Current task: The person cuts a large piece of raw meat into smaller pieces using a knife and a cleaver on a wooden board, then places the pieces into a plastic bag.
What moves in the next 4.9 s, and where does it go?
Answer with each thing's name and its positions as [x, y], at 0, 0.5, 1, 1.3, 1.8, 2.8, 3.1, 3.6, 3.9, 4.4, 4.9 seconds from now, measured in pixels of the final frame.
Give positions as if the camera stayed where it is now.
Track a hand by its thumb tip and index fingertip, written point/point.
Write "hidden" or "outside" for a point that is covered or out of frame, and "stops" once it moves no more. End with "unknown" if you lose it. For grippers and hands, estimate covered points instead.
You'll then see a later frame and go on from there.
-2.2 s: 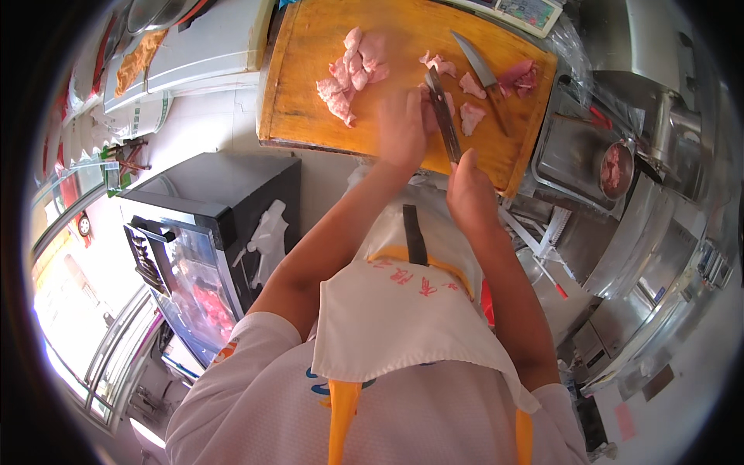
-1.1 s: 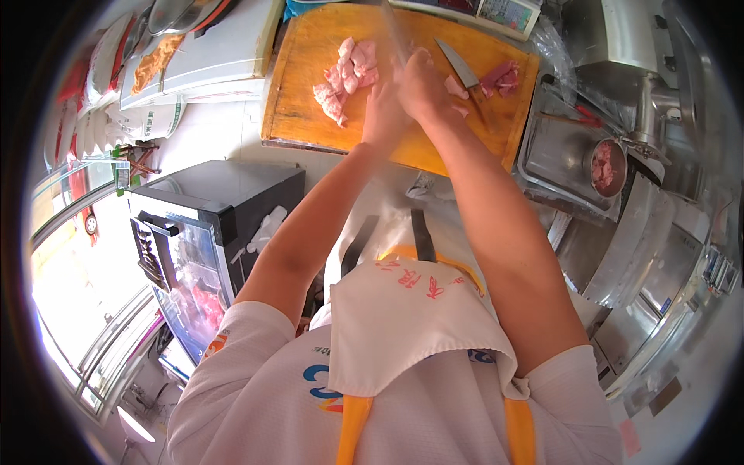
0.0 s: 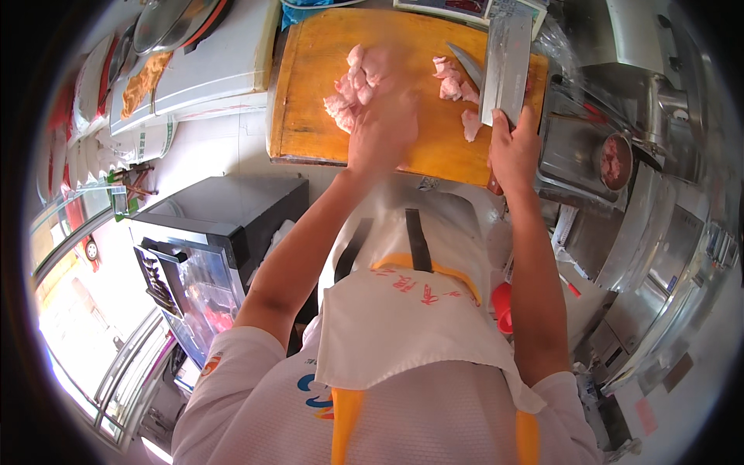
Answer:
steel cleaver: [506, 67] [495, 116] [434, 109] [417, 67] [407, 53] [429, 53] [444, 101] [416, 89] [424, 60] [428, 108] [413, 116]
pale pink piece of raw meat: [407, 116] [434, 128] [426, 131] [414, 101] [408, 90] [419, 128] [419, 122] [421, 111] [416, 115] [408, 122] [402, 128]
left hand: [410, 123]/[411, 100] [421, 128]/[430, 109] [419, 136]/[424, 122] [415, 102]/[412, 89] [407, 114]/[412, 97] [413, 155]/[425, 116] [412, 113]/[409, 105] [416, 119]/[415, 102] [420, 121]/[416, 114] [399, 127]/[396, 117] [401, 129]/[405, 119]
right hand: [497, 112]/[508, 119] [489, 167]/[502, 168] [438, 170]/[448, 158] [426, 119]/[436, 111] [418, 92]/[429, 76] [437, 93]/[449, 88] [454, 157]/[465, 143] [425, 146]/[435, 135] [431, 103]/[442, 97] [439, 165]/[451, 148] [421, 170]/[433, 165]

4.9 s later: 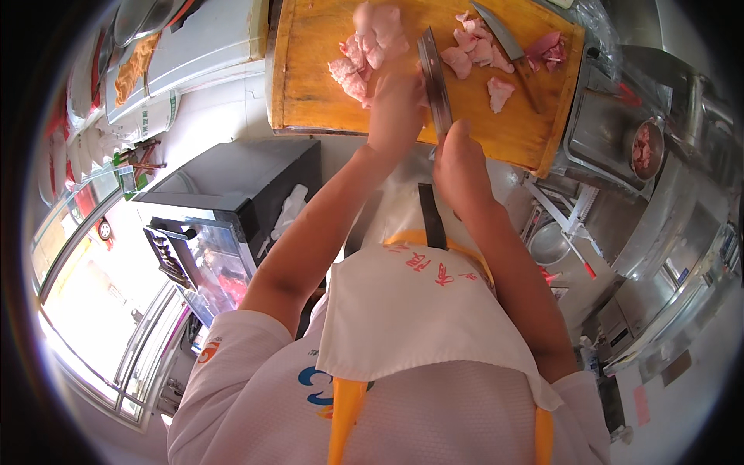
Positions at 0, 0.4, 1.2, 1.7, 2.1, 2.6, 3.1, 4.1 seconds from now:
steel cleaver: [435, 81] [439, 19] [564, 105] [570, 116] [559, 99] [567, 99] stops
pale pink piece of raw meat: [421, 93] [427, 106] [462, 70] [498, 59] [445, 73] stops
left hand: [420, 94]/[424, 83] [424, 108]/[430, 102] [456, 57]/[475, 47] [497, 61]/[513, 54] [422, 66]/[441, 55] [428, 49]/[447, 46] [449, 104]/[464, 91] [300, 156]/[303, 139]
right hand: [442, 141]/[456, 136] [444, 65]/[457, 63] [555, 164]/[570, 165] [545, 159]/[565, 160] [526, 137]/[546, 136] [542, 128]/[547, 114] [466, 111]/[467, 99] [475, 58]/[476, 39]

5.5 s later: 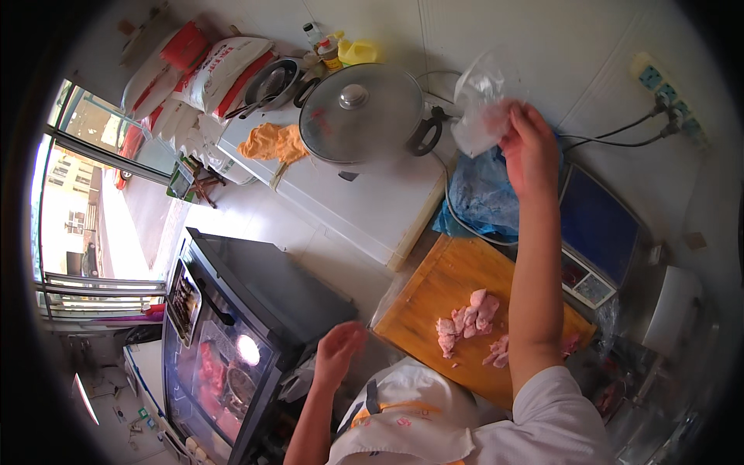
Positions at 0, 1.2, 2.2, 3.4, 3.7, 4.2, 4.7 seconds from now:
clear plastic bag: [486, 102] [443, 427] [437, 416] [399, 418] [405, 419] [426, 426] [454, 439]
left hand: [358, 335]/[361, 327] [406, 421]/[418, 422] [430, 425]/[439, 414] [401, 417]/[400, 407] [416, 421]/[411, 412] [437, 429]/[426, 423] [441, 446]/[434, 442]
right hand: [517, 110]/[507, 104] [487, 437]/[483, 406] [446, 432]/[445, 428] [498, 428]/[502, 428] [513, 440]/[514, 436] [513, 447]/[516, 441] [449, 443]/[448, 438]

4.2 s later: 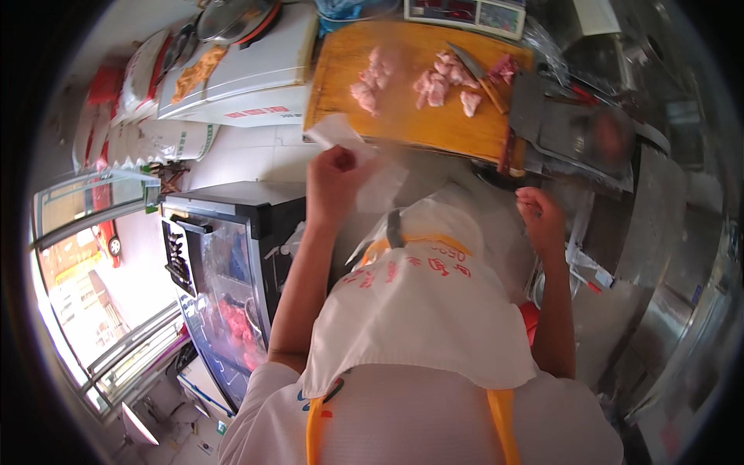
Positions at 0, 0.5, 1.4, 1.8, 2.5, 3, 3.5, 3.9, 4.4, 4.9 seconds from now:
clear plastic bag: [363, 163] [391, 151] [373, 162] [372, 156] [389, 162] [411, 159] [461, 130] [457, 115] [445, 107] [434, 110]
round steel bowl: [611, 136] [611, 136] [611, 136] [611, 136] [611, 136] [611, 136] [607, 137] [595, 156] [459, 144] [443, 148]
batch of sliced red meat: [608, 136] [608, 136] [608, 136] [608, 136] [608, 136] [608, 136] [606, 136] [590, 154] [455, 152] [439, 156]
left hand: [377, 162]/[363, 161] [385, 172]/[374, 172] [353, 173]/[346, 168] [346, 165]/[350, 157] [353, 162]/[342, 170] [364, 144]/[357, 154] [414, 107]/[413, 111] [423, 100]/[424, 107] [424, 144]/[422, 114] [403, 154]/[405, 118]
right hand: [522, 204]/[521, 194] [383, 152]/[385, 155] [379, 163]/[386, 161] [406, 146]/[410, 141] [423, 129]/[423, 121] [480, 159]/[480, 137] [608, 157]/[603, 159] [611, 178]/[610, 183] [494, 144]/[497, 153] [473, 115]/[470, 104]

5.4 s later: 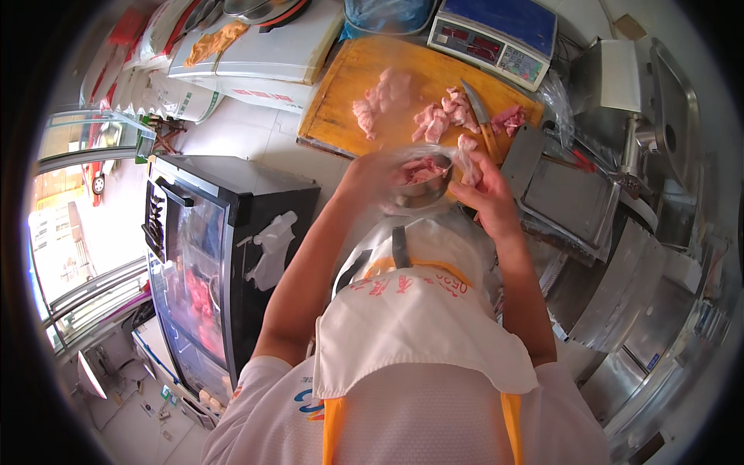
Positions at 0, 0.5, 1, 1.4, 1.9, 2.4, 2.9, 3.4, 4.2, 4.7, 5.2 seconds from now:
clear plastic bag: [428, 177] [419, 177] [424, 173] [425, 175] [427, 178] [433, 163] [419, 166] [427, 137] [435, 155] [437, 162] [443, 156]
round steel bowl: [421, 180] [422, 176] [424, 172] [425, 176] [428, 183] [431, 169] [426, 178] [425, 159] [429, 183] [434, 207] [467, 203]
batch of sliced red meat: [420, 173] [423, 163] [424, 159] [426, 161] [427, 165] [427, 157] [420, 153] [426, 130] [437, 152] [438, 158] [450, 154]
left hand: [396, 168]/[412, 152] [415, 175]/[429, 159] [422, 173]/[424, 159] [407, 160]/[412, 157] [394, 164]/[391, 163] [405, 163]/[394, 147] [391, 144]/[387, 143] [407, 127]/[405, 125] [409, 151]/[397, 145] [417, 144]/[401, 141] [416, 136]/[403, 137]
right hand: [458, 178]/[456, 165] [440, 175]/[444, 163] [443, 176]/[445, 174] [447, 180]/[452, 173] [445, 184]/[454, 183] [453, 177]/[466, 150] [441, 176]/[448, 173] [441, 155]/[449, 156] [453, 182]/[460, 187] [461, 203]/[467, 205] [465, 236]/[478, 231]

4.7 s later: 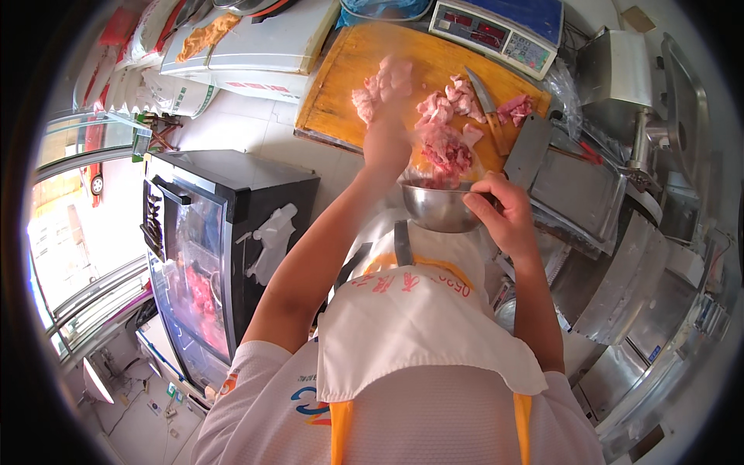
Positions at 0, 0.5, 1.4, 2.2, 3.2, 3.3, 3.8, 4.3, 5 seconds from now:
round steel bowl: [442, 205] [472, 200] [586, 193] stops
left hand: [421, 136]/[404, 132] [419, 127]/[406, 128] [405, 131]/[395, 128] [395, 138]/[384, 131] [399, 134]/[387, 129] [404, 132]/[392, 130] [408, 130]/[402, 130] [403, 128]/[398, 127] [404, 126]/[401, 122]
right hand: [469, 198]/[475, 201] [474, 234]/[488, 229] [563, 202]/[567, 201] [587, 178]/[597, 180] [623, 196]/[624, 191] [618, 190]/[620, 183] [442, 169]/[436, 149] [436, 156]/[435, 148] [442, 150]/[438, 145]

